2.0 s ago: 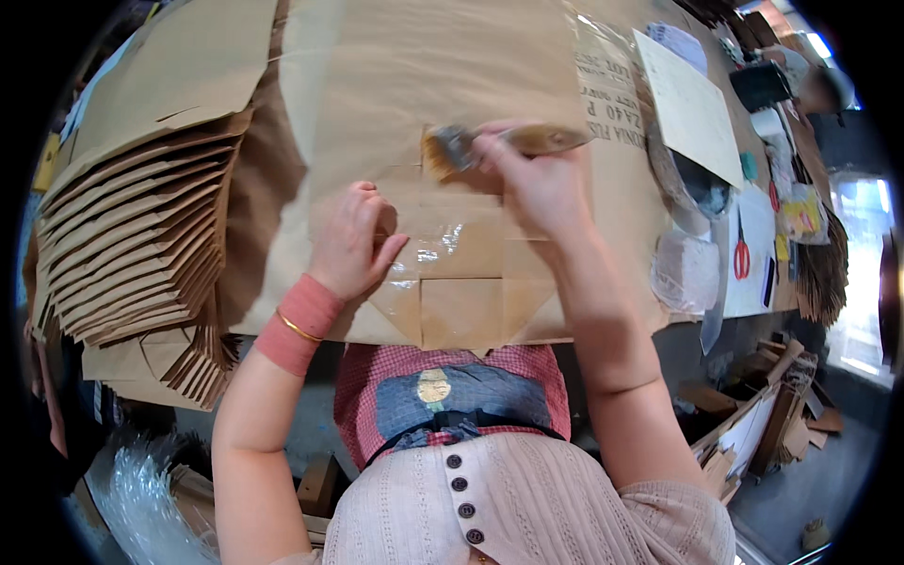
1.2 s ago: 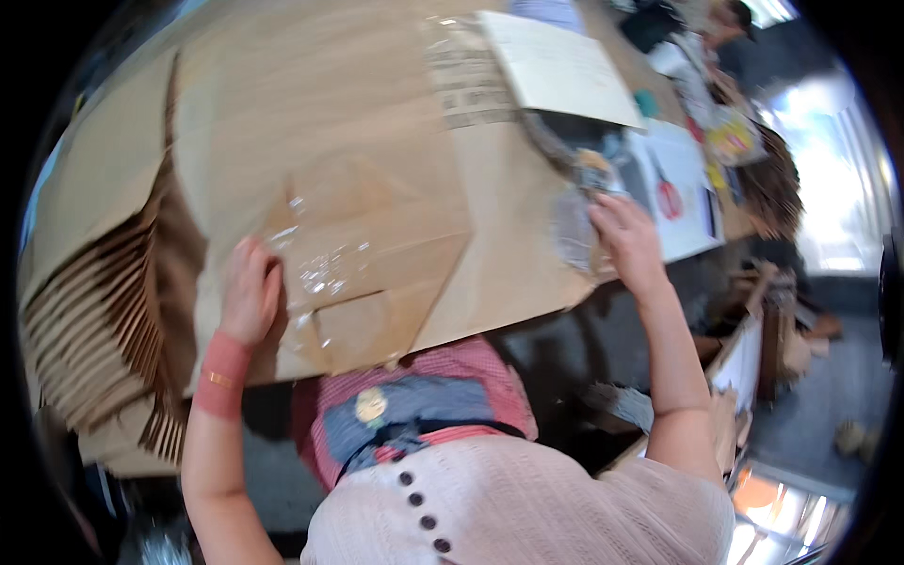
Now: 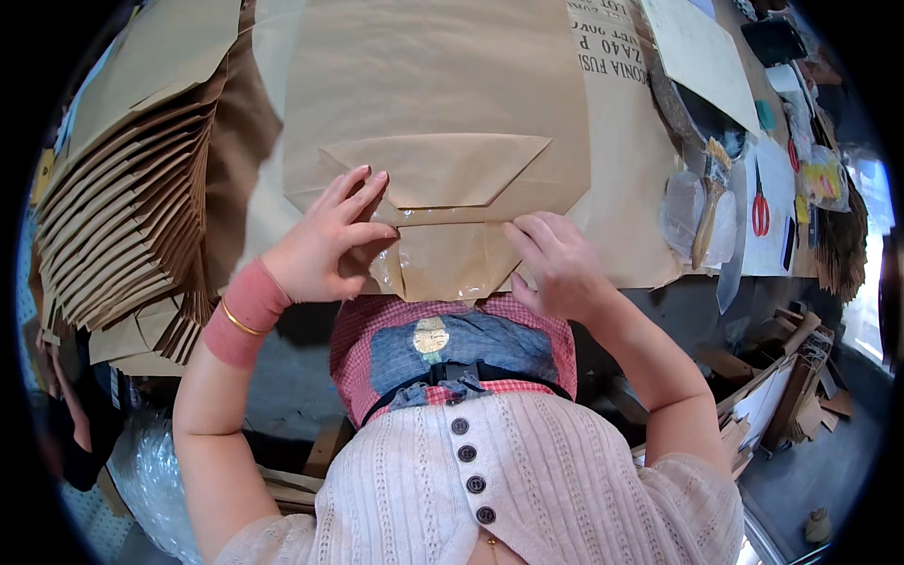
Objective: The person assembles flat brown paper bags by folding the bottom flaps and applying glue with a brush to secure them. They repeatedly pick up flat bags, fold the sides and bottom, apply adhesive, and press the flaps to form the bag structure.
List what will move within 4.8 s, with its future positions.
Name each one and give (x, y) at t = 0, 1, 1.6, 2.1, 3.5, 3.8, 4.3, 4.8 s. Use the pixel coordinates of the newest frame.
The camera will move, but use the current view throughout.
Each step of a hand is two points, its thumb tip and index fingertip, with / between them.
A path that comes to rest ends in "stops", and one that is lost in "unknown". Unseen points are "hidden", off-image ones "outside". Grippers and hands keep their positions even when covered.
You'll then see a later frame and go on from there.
brown paper bag: (438, 127) (434, 110) (437, 94) (386, 10) (122, 136) (120, 80) stops
stack of paper bags with closed bottoms: (138, 177) (138, 177) (138, 177) (138, 177) (150, 202) (146, 174) stops
left hand: (358, 270)/(377, 233) (395, 151)/(364, 157) (422, 228)/(406, 141) (405, 135)/(391, 130) (111, 220)/(112, 224) (277, 308)/(274, 304) (356, 391)/(364, 395) (343, 381)/(348, 382)
right hand: (524, 254)/(514, 234) (497, 157)/(526, 169) (429, 232)/(444, 157) (522, 249)/(519, 185) (208, 143)/(220, 143) (413, 160)/(403, 145) (458, 116)/(475, 138) (454, 131)/(471, 148)

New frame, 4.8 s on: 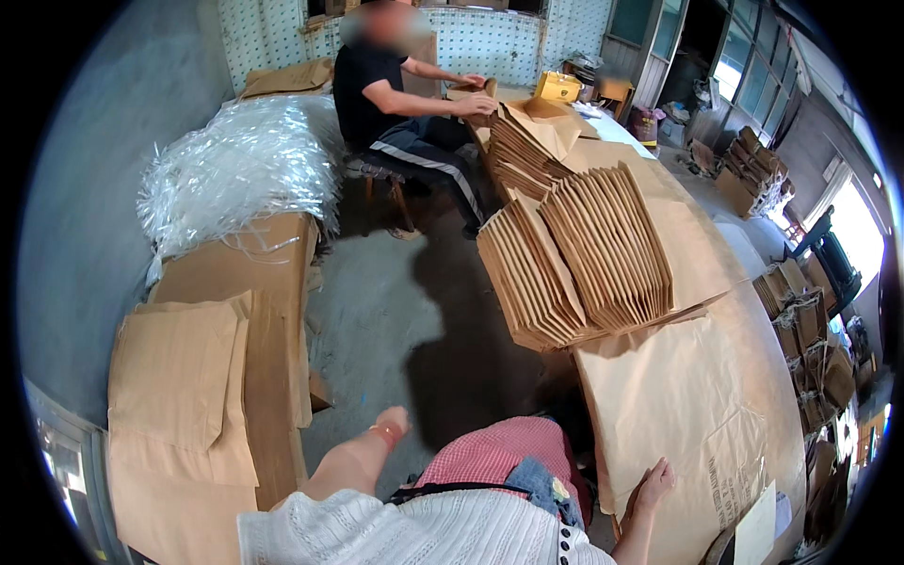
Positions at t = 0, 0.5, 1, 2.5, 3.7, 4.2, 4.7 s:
stack of paper bags with open bottoms: (544, 151) (544, 151) (544, 151) (544, 151) (544, 151) (635, 102) (584, 254)
brown paper bag: hidden hidden hidden (626, 146) (626, 146) (649, 78) (610, 236)
left hand: (409, 419)/(403, 422) (482, 179)/(474, 195) (474, 285)/(473, 280) (606, 429)/(605, 418) (544, 33)/(548, 22) outside (643, 63)/(638, 66)
right hand: (663, 459)/(653, 472) (659, 458)/(652, 470) (656, 457)/(649, 470) (594, 514)/(615, 488) (628, 136)/(580, 160) (736, 109)/(713, 119) (650, 326)/(656, 322)

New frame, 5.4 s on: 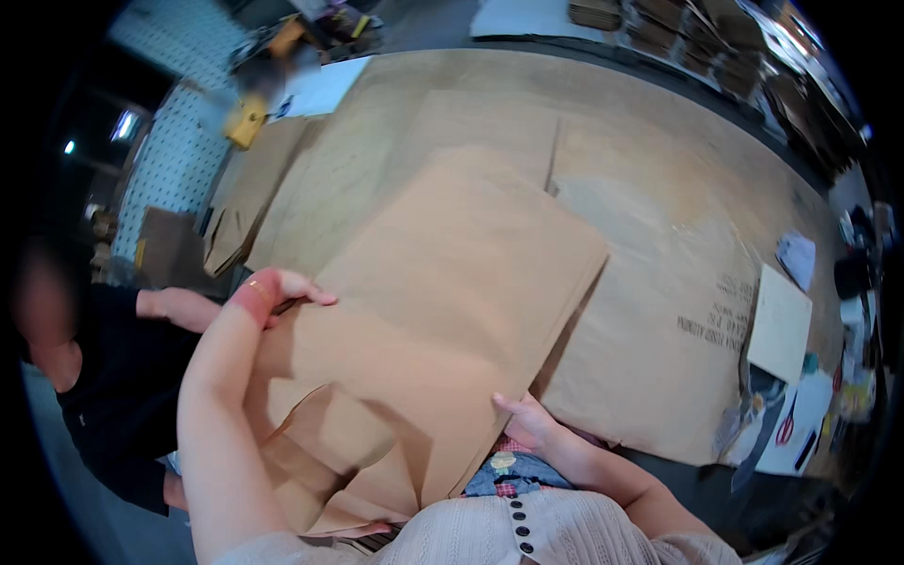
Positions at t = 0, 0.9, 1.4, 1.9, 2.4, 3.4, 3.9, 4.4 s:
brown paper bag: (458, 198) (458, 198) (458, 198) (458, 198) (455, 213) (356, 199) (325, 175) (325, 175)
stack of paper bags with closed bottoms: (435, 260) (435, 260) (435, 260) (435, 260) (430, 265) (339, 238) (305, 221) (305, 221)
stack of paper bags with open bottoms: (424, 339) (618, 292) (637, 300) (622, 246) stops
brown paper bag: (421, 328) (628, 286) (639, 292) (645, 255) stops
left hand: (334, 297)/(328, 304) (567, 242)/(553, 248) (544, 327)/(551, 326) (450, 281)/(437, 269) (431, 299)/(417, 279) (301, 258)/(296, 246) (356, 379)/(347, 370) (375, 324)/(374, 333)
right hand: (495, 396)/(489, 374) (718, 306)/(725, 288) (695, 386)/(695, 380) (629, 304)/(626, 273) (522, 279)/(522, 291) (386, 262)/(384, 264) (395, 300)/(395, 308) (418, 347)/(436, 362)

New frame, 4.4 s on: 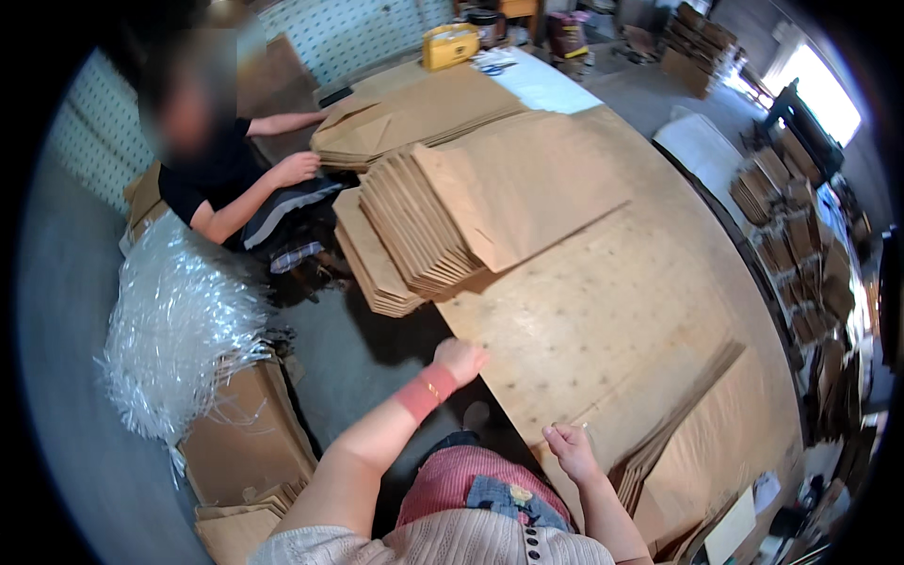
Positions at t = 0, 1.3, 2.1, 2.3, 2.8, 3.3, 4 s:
stack of paper bags with open bottoms: (692, 452) (693, 448) (665, 487) (663, 494) (681, 482) (731, 408) (732, 419)
brown paper bag: (703, 452) (693, 443) (670, 479) (670, 487) (683, 477) (741, 399) (750, 402)
left hand: (487, 363)/(474, 365) (633, 462)/(634, 443) (639, 451)/(638, 422) (633, 450)/(628, 433) (626, 450)/(634, 449) (711, 362)/(706, 361) (699, 398)/(724, 392)
right hand: (546, 428)/(553, 450) (647, 532)/(661, 524) (661, 535)/(669, 529) (659, 544)/(658, 531) (662, 539)/(660, 524) (738, 460)/(735, 452) (721, 457)/(736, 447)

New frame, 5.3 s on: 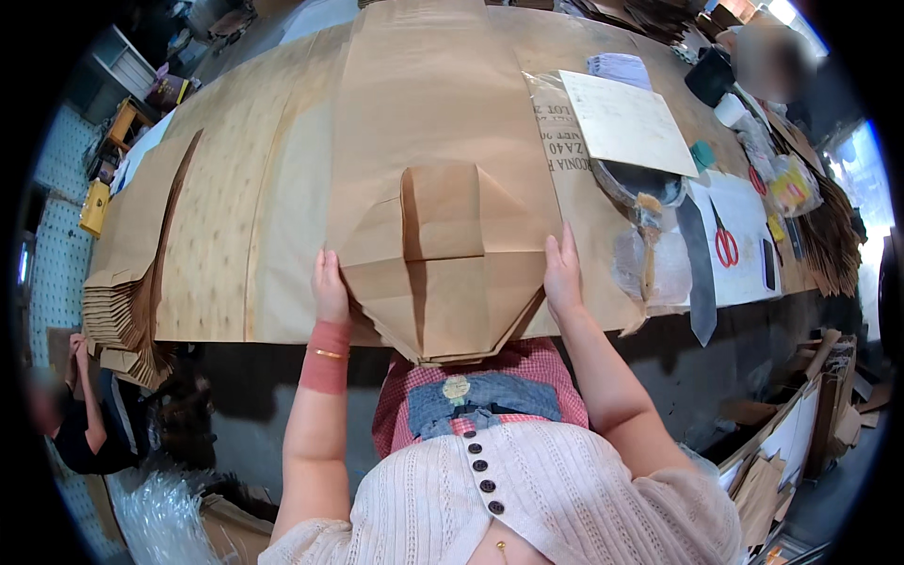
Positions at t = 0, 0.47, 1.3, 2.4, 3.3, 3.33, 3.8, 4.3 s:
stack of paper bags with open bottoms: (438, 184) (432, 232) stops
brown paper bag: (438, 175) (438, 197) (441, 206) (429, 224) (442, 227) (441, 226) (442, 214) (444, 218)
left hand: (329, 254)/(330, 242) (380, 247)/(380, 240) (379, 266)/(379, 223) (405, 214)/(415, 196) (380, 286)/(383, 262) (378, 281)/(383, 256) (388, 285)/(400, 268) (403, 299)/(407, 266)
right hand: (548, 238)/(565, 223) (514, 237)/(514, 220) (503, 244)/(500, 217) (436, 251)/(443, 238) (542, 284)/(522, 262) (545, 281)/(526, 260) (516, 268)/(517, 263) (650, 252)/(633, 233)

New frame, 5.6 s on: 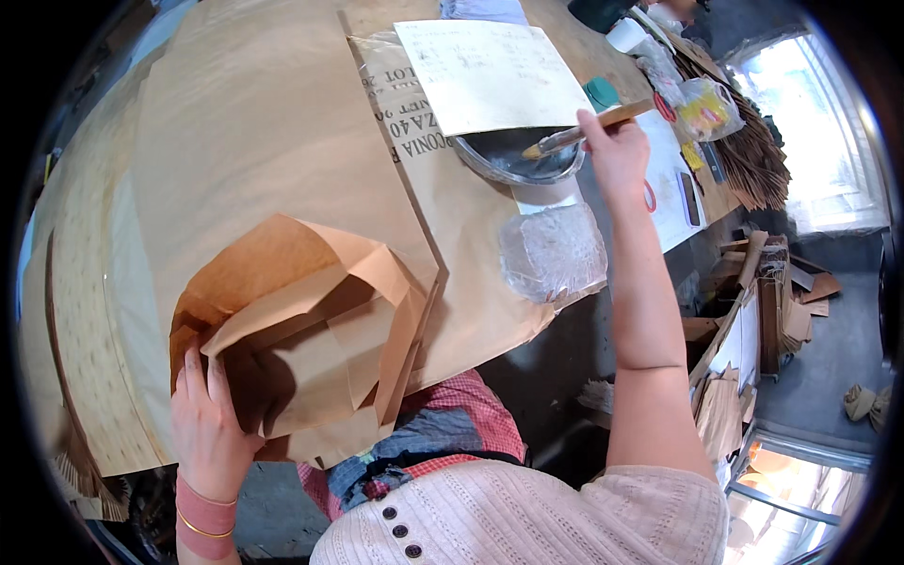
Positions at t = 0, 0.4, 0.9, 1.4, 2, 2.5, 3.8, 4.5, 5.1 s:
wooden-handled glue brush: (586, 131) (590, 125) (274, 333) (377, 278) (304, 368) (375, 335) (368, 209) (347, 255) (427, 382)
brown paper bag: (282, 223) (268, 247) (258, 288) (265, 293) (274, 280) (284, 288) (299, 282) (294, 283) (302, 280)
left hand: (249, 423)/(212, 357) (269, 415)/(220, 319) (289, 396)/(226, 293) (288, 395)/(240, 301) (279, 404)/(257, 369) (259, 343)/(253, 344) (292, 323)/(293, 326) (286, 357)/(258, 312) (284, 330)/(265, 279)
right hand: (574, 114)/(586, 129) (588, 106)/(603, 123) (260, 328)/(265, 329) (367, 277)/(373, 280) (326, 367)/(295, 356) (380, 315)/(377, 312) (416, 206)/(388, 199) (390, 230)/(356, 234) (424, 388)/(412, 378)

